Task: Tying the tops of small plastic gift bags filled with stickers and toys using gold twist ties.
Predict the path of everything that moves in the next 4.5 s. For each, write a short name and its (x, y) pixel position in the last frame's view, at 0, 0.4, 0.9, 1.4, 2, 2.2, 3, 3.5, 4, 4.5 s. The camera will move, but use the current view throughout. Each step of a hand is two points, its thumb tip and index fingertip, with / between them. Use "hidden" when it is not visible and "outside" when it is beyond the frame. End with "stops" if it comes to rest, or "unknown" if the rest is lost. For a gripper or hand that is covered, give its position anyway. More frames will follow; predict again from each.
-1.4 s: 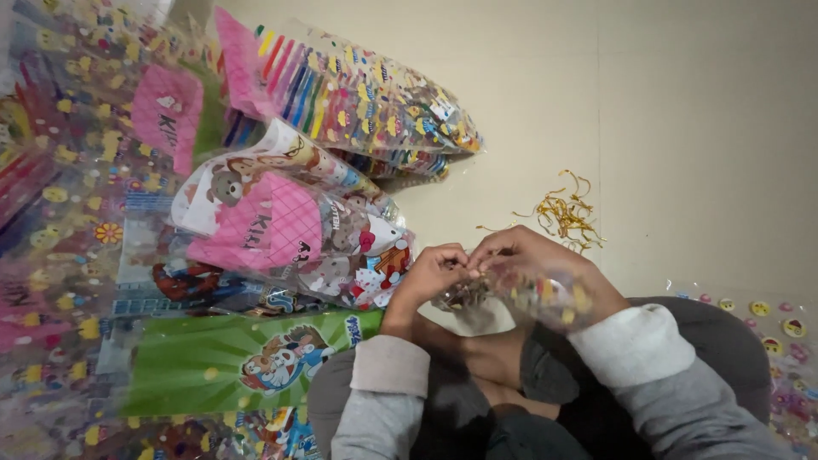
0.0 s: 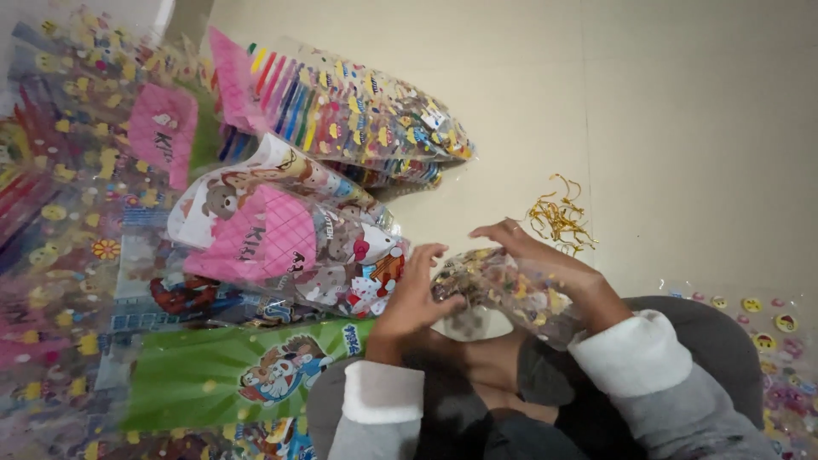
clear gift bag with colorful dots and yellow prints: (498, 284) (469, 250) (474, 254) (470, 254) (638, 146) (650, 146) (614, 123) (611, 114) (609, 125) (609, 125)
gold twist tie: hidden hidden (472, 249) (468, 236) (662, 121) (687, 116) (630, 97) stops
left hand: (462, 299)/(448, 250) (465, 291)/(469, 278) (464, 296)/(445, 243) (449, 268)/(431, 237) (448, 253)/(426, 227) (447, 254)/(426, 229) (449, 256)/(431, 231) (447, 258)/(432, 232) (446, 260)/(432, 232) (440, 258)/(430, 234)
right hand: (500, 275)/(475, 239) (466, 260)/(487, 254) (495, 285)/(488, 239) (490, 276)/(485, 254) (637, 167)/(645, 151) (650, 163)/(670, 149) (613, 164)/(624, 134) (598, 157)/(632, 139) (565, 214)/(575, 221) (562, 210)/(568, 219)

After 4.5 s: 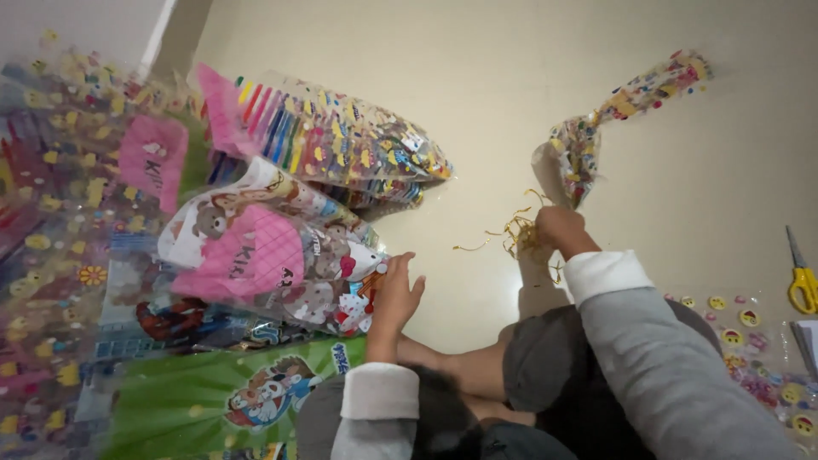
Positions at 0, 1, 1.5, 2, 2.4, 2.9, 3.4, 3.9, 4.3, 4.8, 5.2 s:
pink-topped Hello Kitty gift bag: (288, 268) (346, 257) (420, 269) (433, 253) (443, 255) (442, 254) (459, 257) (450, 247) (446, 242) (452, 232) (455, 230)
gold twist tie: (537, 227) (490, 236) (455, 243) (477, 233) (494, 225) (518, 214) (494, 237) (474, 258) (459, 273) (446, 267) (440, 258)
left hand: (422, 280)/(412, 257) (358, 277)/(343, 264) (420, 281)/(402, 266) (464, 273)/(454, 263) (470, 287)/(457, 269) (454, 274)/(443, 264) (460, 280)/(448, 254) (457, 270)/(445, 251) (463, 271)/(433, 245) (465, 288)/(439, 249) (436, 263)/(433, 257)
right hand: (537, 226)/(543, 234) (458, 256)/(451, 255) (443, 276)/(434, 273) (446, 273)/(437, 268) (464, 270)/(454, 266) (501, 202)/(491, 198) (470, 251)/(465, 247) (462, 267)/(460, 258) (460, 279)/(457, 273) (452, 274)/(459, 275) (440, 262)/(460, 267)

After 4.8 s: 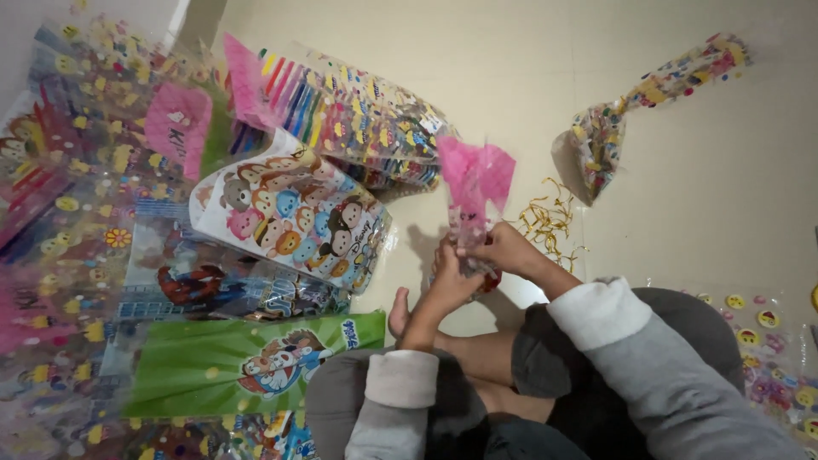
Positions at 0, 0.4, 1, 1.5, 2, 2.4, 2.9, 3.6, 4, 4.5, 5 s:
pink-topped Hello Kitty gift bag: (470, 217) (473, 215) (472, 214) (458, 212) (446, 213) (446, 211) (458, 215) (466, 214) (463, 214) (457, 228) (479, 212)
gold twist tie: (461, 252) (456, 243) (456, 245) (456, 241) (448, 242) (452, 241) (456, 247) (457, 245) (454, 242) (454, 253) (482, 236)
left hand: (479, 274)/(455, 233) (452, 248)/(449, 242) (460, 248)/(448, 246) (450, 243)/(443, 245) (446, 244)/(442, 246) (445, 244)/(444, 242) (453, 248)/(452, 248) (462, 246)/(455, 248) (454, 244)/(451, 248) (446, 251)/(443, 244) (413, 241)/(409, 231)
right hand: (467, 259)/(474, 261) (455, 247)/(475, 254) (459, 247)/(467, 239) (460, 252)/(465, 241) (461, 252)/(457, 248) (458, 241)/(470, 226) (458, 254)/(457, 234) (464, 249)/(463, 231) (454, 255)/(461, 239) (459, 269)/(456, 243) (484, 250)/(489, 228)

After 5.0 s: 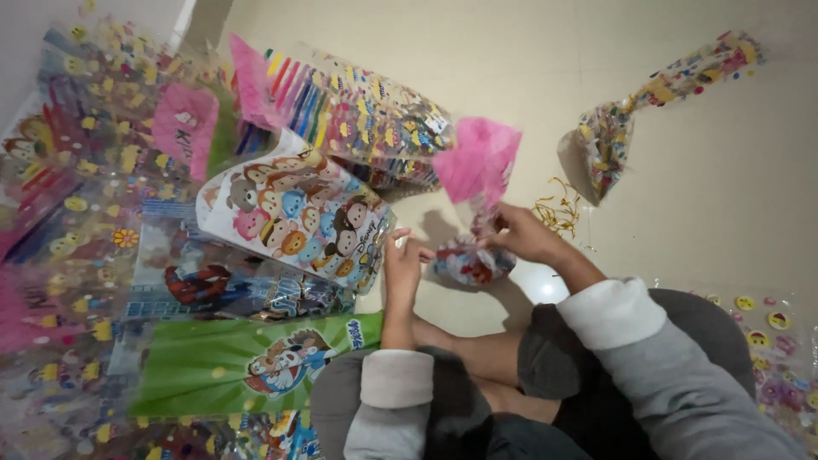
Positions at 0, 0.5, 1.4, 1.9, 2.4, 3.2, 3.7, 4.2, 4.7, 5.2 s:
pink-topped Hello Kitty gift bag: (479, 211) (685, 141) (744, 133) (672, 117) stops
white Disney Tsum Tsum gift bag: (297, 212) (297, 212) (297, 212) (297, 212) (297, 212) (404, 199) (464, 213) (429, 259) (440, 250) (451, 245)
gold twist tie: (483, 235) (679, 143) hidden hidden hidden hidden hidden hidden hidden hidden
gold twist tie: hidden hidden hidden hidden hidden (488, 219) (507, 196) (440, 241) (457, 289) (449, 271)
left hand: (414, 241)/(409, 230) (416, 245)/(414, 233) (418, 249)/(420, 238) (405, 248)/(403, 235) (302, 257)/(253, 270) (388, 241)/(382, 236) (440, 250)/(426, 237) (399, 292)/(443, 246) (473, 282)/(452, 241) (484, 265)/(474, 233)
right hand: (485, 249)/(489, 227) (680, 167)/(687, 135) (746, 126)/(764, 117) (682, 150)/(698, 126) (583, 202)/(578, 199) (497, 235)/(497, 232) (510, 228)/(507, 220) (457, 267)/(459, 262) (473, 304)/(468, 297) (467, 292)/(466, 282)

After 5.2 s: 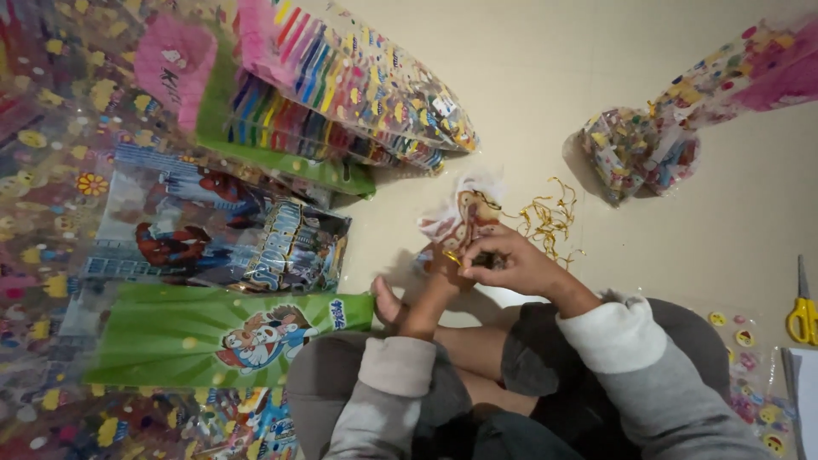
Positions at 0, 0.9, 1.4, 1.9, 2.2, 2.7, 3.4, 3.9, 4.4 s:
white Disney Tsum Tsum gift bag: (456, 230) (462, 207) (467, 213) (480, 215) (476, 220) (484, 221) (473, 225) (459, 232) (453, 224)
gold twist tie: (452, 257) (480, 249) (469, 254) (468, 239) (464, 235) (468, 227) hidden hidden hidden
left hand: (480, 254)/(474, 221) (485, 254)/(470, 243) (469, 248)/(463, 246) (464, 244)/(456, 236) (450, 236)/(452, 234) (458, 229)/(462, 231) (451, 236)/(459, 222) (449, 246)/(453, 232) (459, 255)/(457, 237)
right hand: (468, 280)/(469, 270) (484, 259)/(493, 242) (480, 257)/(478, 242) (483, 249)/(482, 241) (490, 254)/(483, 247) (488, 248)/(488, 236) (493, 242)/(490, 230) (491, 248)/(478, 224) (488, 236)/(479, 222)

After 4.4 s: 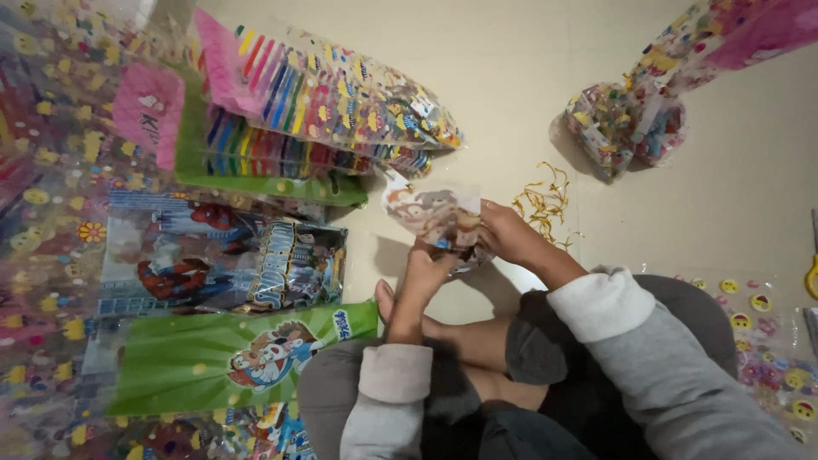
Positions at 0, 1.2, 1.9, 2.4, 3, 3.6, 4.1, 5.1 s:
white Disney Tsum Tsum gift bag: (442, 225) (428, 226) (434, 250) (432, 262) (482, 281) (452, 266) (428, 241) (430, 232)
left hand: (453, 254)/(449, 237) (452, 238)/(448, 236) (417, 277)/(404, 274) (400, 275)/(397, 260) (462, 253)/(473, 249) (398, 255)/(419, 250) (416, 236)/(425, 227) (458, 243)/(437, 226)
right hand: (479, 232)/(468, 219) (466, 252)/(465, 233) (466, 235)/(467, 234) (466, 233)/(465, 235) (466, 235)/(475, 239) (475, 241)/(479, 240) (468, 237)/(476, 235) (472, 242)/(465, 230)

